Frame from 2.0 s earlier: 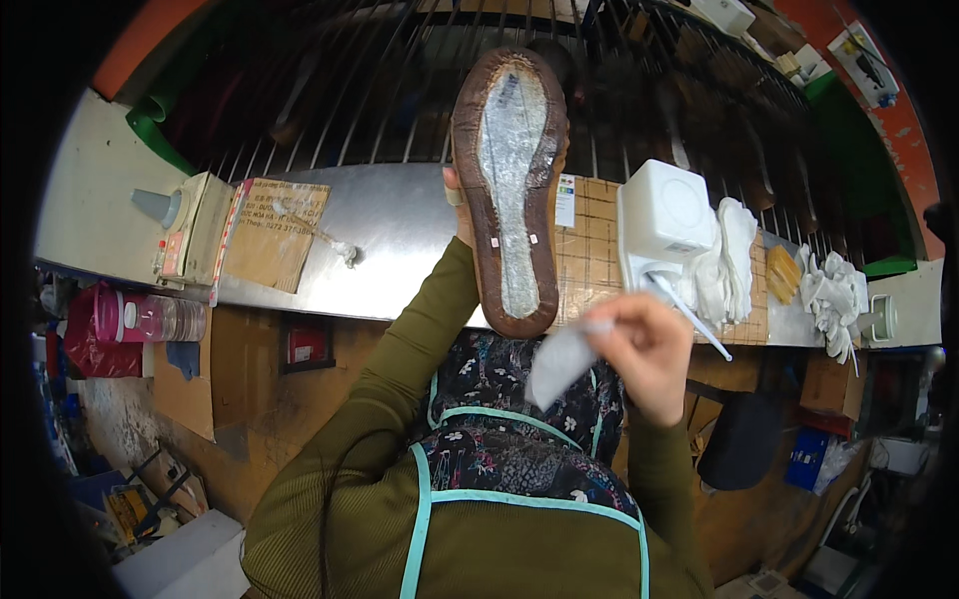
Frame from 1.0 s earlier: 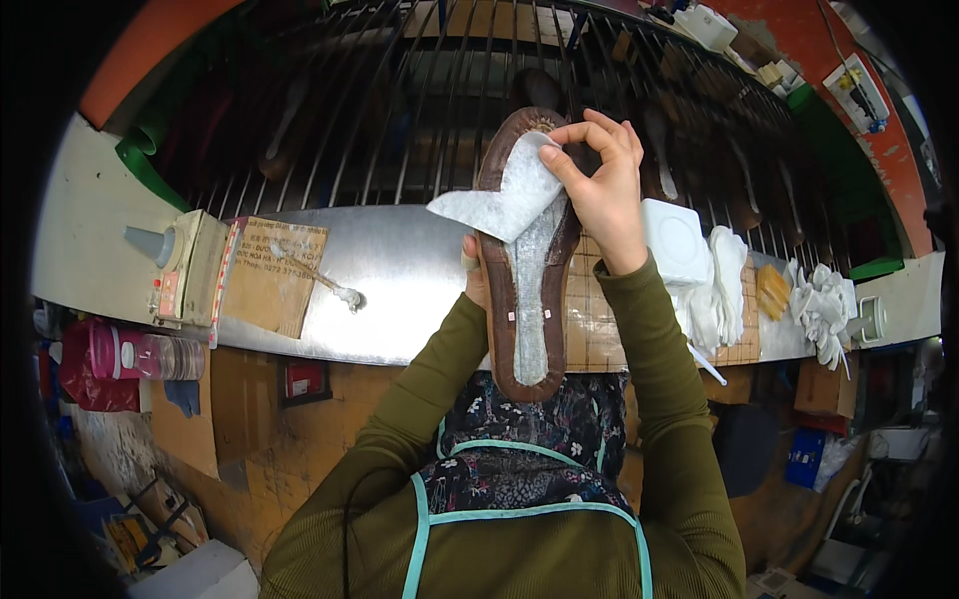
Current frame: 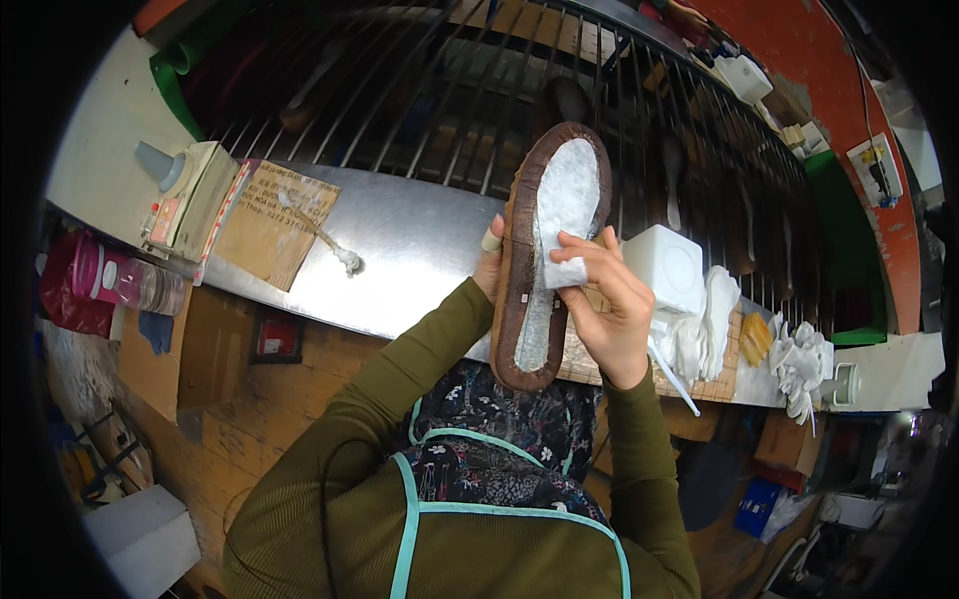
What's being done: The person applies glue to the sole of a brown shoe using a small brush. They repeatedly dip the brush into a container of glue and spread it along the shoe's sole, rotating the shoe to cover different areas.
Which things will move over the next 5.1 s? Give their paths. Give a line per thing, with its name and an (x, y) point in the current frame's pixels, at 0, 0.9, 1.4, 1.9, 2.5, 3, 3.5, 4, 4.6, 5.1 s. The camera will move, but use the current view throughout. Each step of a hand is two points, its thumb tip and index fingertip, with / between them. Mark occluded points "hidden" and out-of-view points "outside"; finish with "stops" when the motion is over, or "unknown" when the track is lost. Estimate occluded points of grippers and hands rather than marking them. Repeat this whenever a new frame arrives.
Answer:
brown suede shoe on a last: (550, 255) (548, 253) (548, 256) (553, 262) (564, 277) (552, 263) (544, 243) (522, 247) (537, 270) (560, 291)
white felt sole filler: (565, 213) (557, 229) (565, 238) (566, 249) (573, 262) (558, 251) (550, 226) (523, 222) (540, 252) (569, 272)
small white glue brush: (671, 376) (671, 376) (671, 376) (671, 376) (671, 376) (671, 376) (681, 364) (689, 353) (686, 377) (729, 323)
left hand: (492, 206)/(567, 207) (490, 201)/(559, 203) (495, 203)/(568, 210) (504, 205)/(572, 214) (527, 237)/(574, 242) (499, 230)/(561, 232) (526, 229)/(580, 223) (485, 225)/(545, 227) (490, 216)/(546, 218) (520, 235)/(581, 245)
right hand: (562, 279)/(564, 271) (536, 332)/(529, 309) (558, 321)/(568, 316) (546, 328)/(557, 318) (607, 249)/(609, 204) (682, 365)/(691, 353) (685, 380)/(694, 373) (676, 379)/(682, 377) (664, 387)/(652, 392) (665, 330)/(675, 320)

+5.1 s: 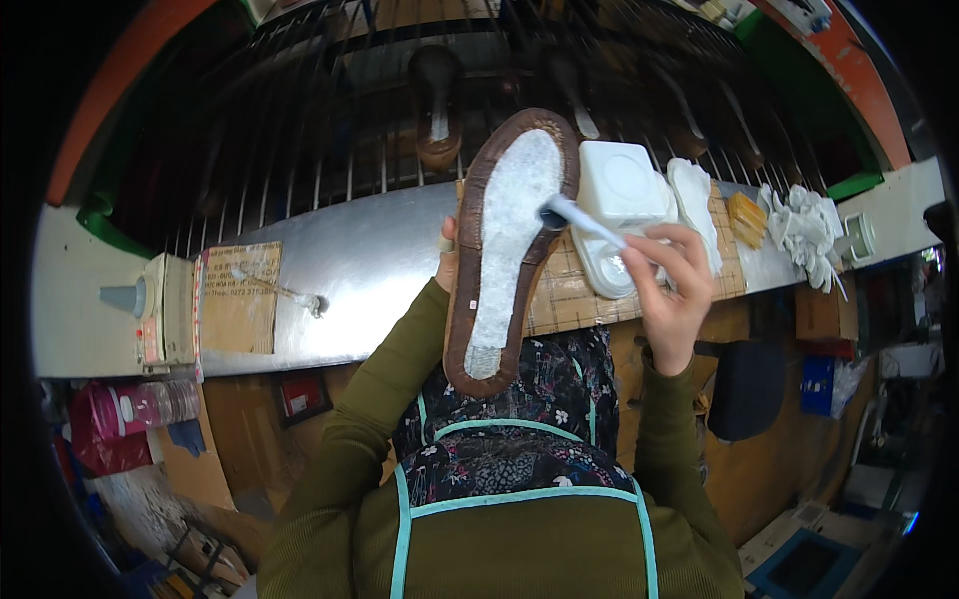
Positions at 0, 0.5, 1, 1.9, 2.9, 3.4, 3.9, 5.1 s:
brown suede shoe on a last: (506, 250) (510, 249) (519, 255) (321, 157) (293, 106) (271, 140) stops
white felt sole filler: (509, 228) (512, 224) (527, 241) (312, 125) (289, 94) (265, 125) stops
small white glue brush: (592, 226) (505, 328) (535, 181) (548, 277) (559, 273) (560, 250) (548, 273) (510, 247)
left hand: (439, 215)/(515, 196) (448, 198)/(523, 190) (459, 221)/(525, 209) (299, 156)/(331, 140) (268, 134)/(290, 129) (826, 515)/(824, 519) (822, 568)/(816, 573) (812, 569)/(799, 576)
right hand: (627, 248)/(634, 233) (585, 318)/(590, 301) (607, 195)/(616, 184) (555, 283)/(541, 283) (549, 276)/(534, 278) (552, 274)/(527, 278) (544, 278)/(522, 285) (542, 252)/(518, 263)

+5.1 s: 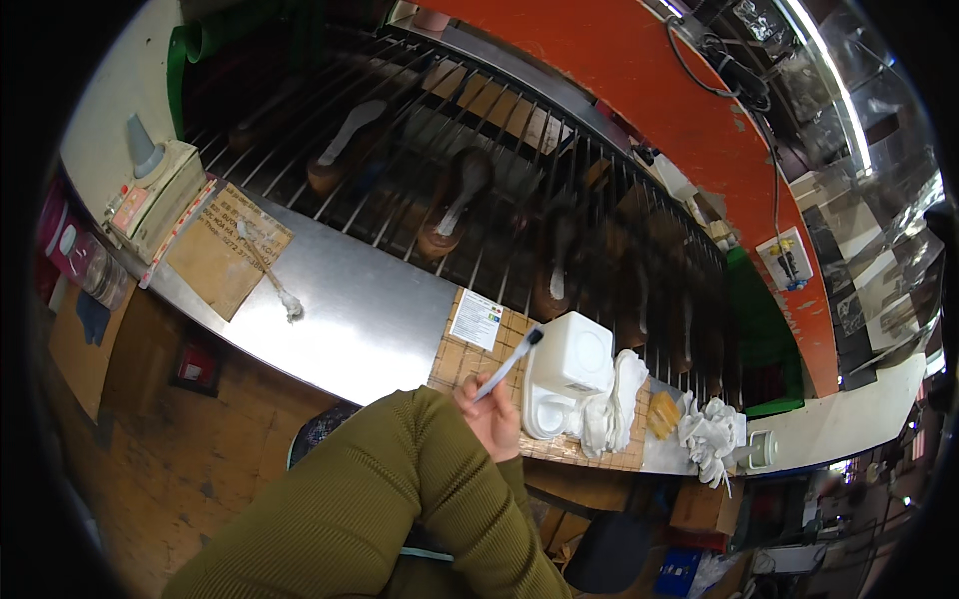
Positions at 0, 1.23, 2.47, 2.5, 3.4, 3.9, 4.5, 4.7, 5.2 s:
small white glue brush: (506, 365) (569, 387) (559, 436) (556, 433) (554, 327) (565, 331) (527, 396) (520, 410) (557, 368)
brown suede shoe on a last: (454, 204) (423, 387) (414, 342) (417, 349) (473, 366) (487, 367) stops
left hand: outside (357, 418)/(439, 368) (424, 336)/(421, 275) (429, 332)/(428, 276) (460, 359)/(463, 338) (480, 365)/(483, 358) (502, 357)/(507, 327) (502, 353)/(511, 317) (509, 354)/(514, 311)
right hand: (502, 377)/(481, 376) (528, 444)/(540, 379) (570, 447)/(564, 449) (568, 446)/(564, 447) (556, 361)/(567, 344) (574, 353)/(586, 338) (539, 409)/(547, 395) (532, 421)/(541, 405) (553, 398)/(558, 384)

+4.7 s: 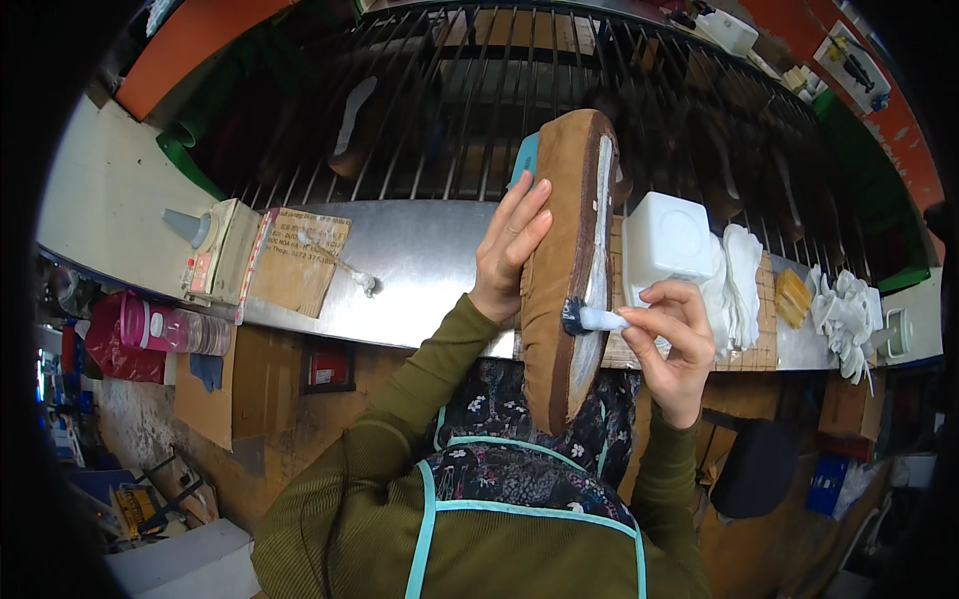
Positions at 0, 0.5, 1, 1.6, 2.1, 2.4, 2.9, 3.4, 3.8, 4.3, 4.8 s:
small white glue brush: (601, 319) (636, 260) (607, 363) (614, 287) (650, 305) (658, 282) (679, 291) (669, 216) (637, 203) (633, 278) (685, 333)
brown suede shoe on a last: (568, 270) (574, 275) (560, 267) (563, 262) (582, 248) (593, 248) (608, 241) (612, 231) (601, 277) (602, 330) (509, 284)
left hand: (573, 260)/(553, 215) (581, 258)/(559, 207) (563, 256)/(541, 194) (562, 251)/(546, 189) (572, 239)/(569, 170) (579, 238)/(578, 176) (593, 239)/(586, 162) (600, 301)/(602, 198) (577, 388)/(618, 282) (569, 426)/(614, 371) (415, 262)/(513, 234)
right hand: (620, 329)/(623, 308) (640, 298)/(643, 280) (617, 382)/(621, 363) (629, 314)/(633, 293) (659, 324)/(662, 304) (663, 312)/(666, 293) (678, 317)/(685, 293) (669, 244)/(679, 223) (644, 216)/(649, 192) (642, 278)/(645, 259) (692, 342)/(694, 337)

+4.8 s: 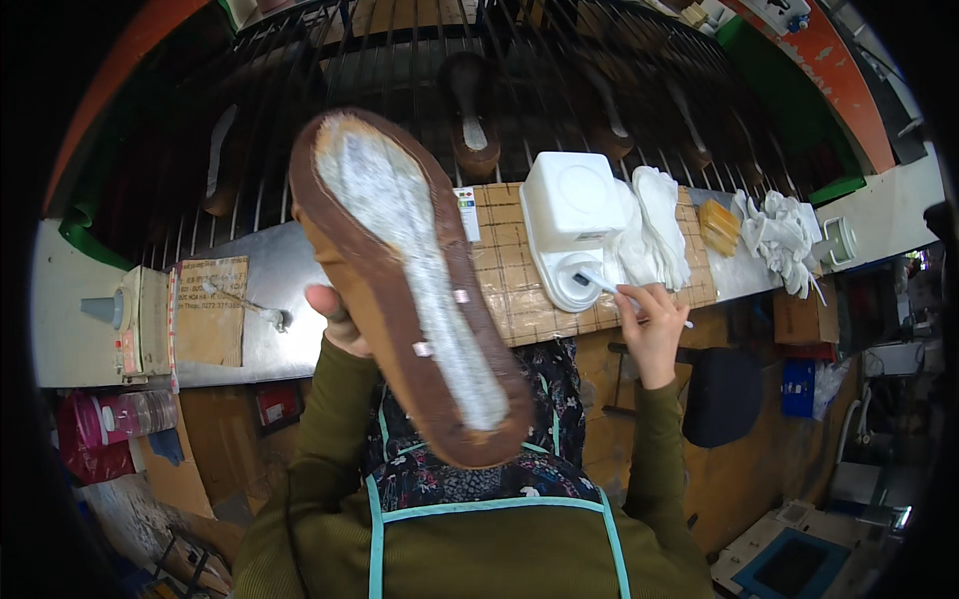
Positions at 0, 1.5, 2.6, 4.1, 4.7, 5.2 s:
small white glue brush: (611, 289) (516, 222) (539, 230) (491, 290) (493, 299) (521, 342)
brown suede shoe on a last: (408, 288) (475, 279) (480, 283) (424, 284) (421, 273) (425, 260)
left hand: (306, 292)/(401, 234) (466, 325)/(457, 232) (469, 290)/(476, 225) (403, 280)/(405, 232) (400, 263)/(404, 218) (401, 229)/(411, 199)
right hand: (620, 297)/(621, 292) (546, 245)/(549, 223) (565, 239)/(568, 219) (513, 310)/(514, 293) (516, 315)/(518, 297) (539, 355)/(541, 337)

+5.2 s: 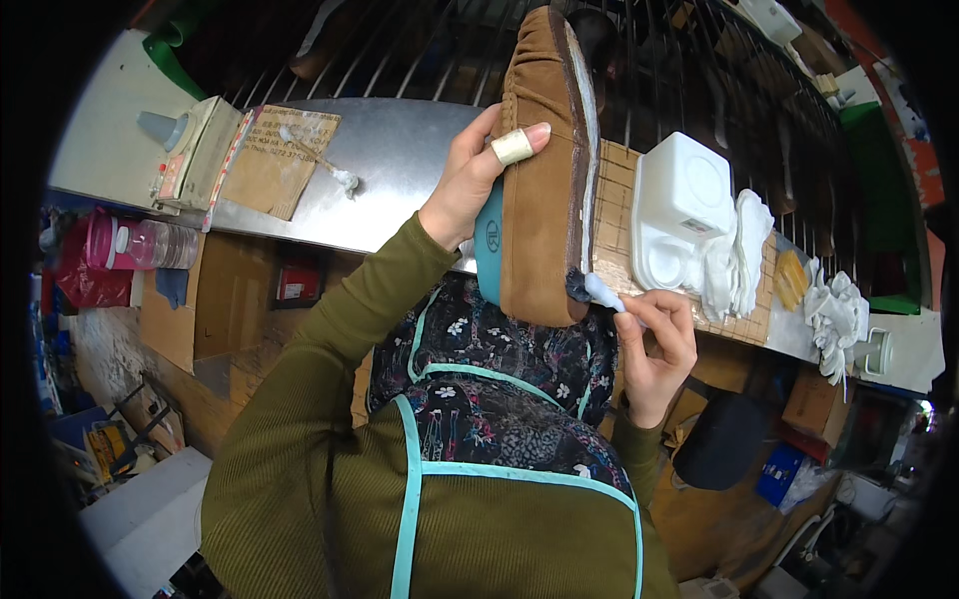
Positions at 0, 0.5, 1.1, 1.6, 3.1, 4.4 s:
small white glue brush: (602, 292) (622, 293) (576, 284) (524, 290) (563, 174) (559, 59)
brown suede shoe on a last: (545, 172) (554, 202) (486, 281) (525, 322) (493, 156) (424, 20)
brown suede shoe on a last: (595, 42) (595, 42) (595, 42) (595, 42) (595, 42) (567, 43)
left hand: (541, 130)/(550, 112) (565, 116)/(588, 139) (567, 257)/(592, 235) (539, 300)/(565, 353) (443, 114)/(504, 115) (425, 106)/(467, 104)
right hand: (614, 312)/(625, 295) (634, 310)/(649, 293) (589, 275)/(593, 246) (539, 278)/(519, 251) (570, 198)/(578, 177) (534, 87)/(574, 82)

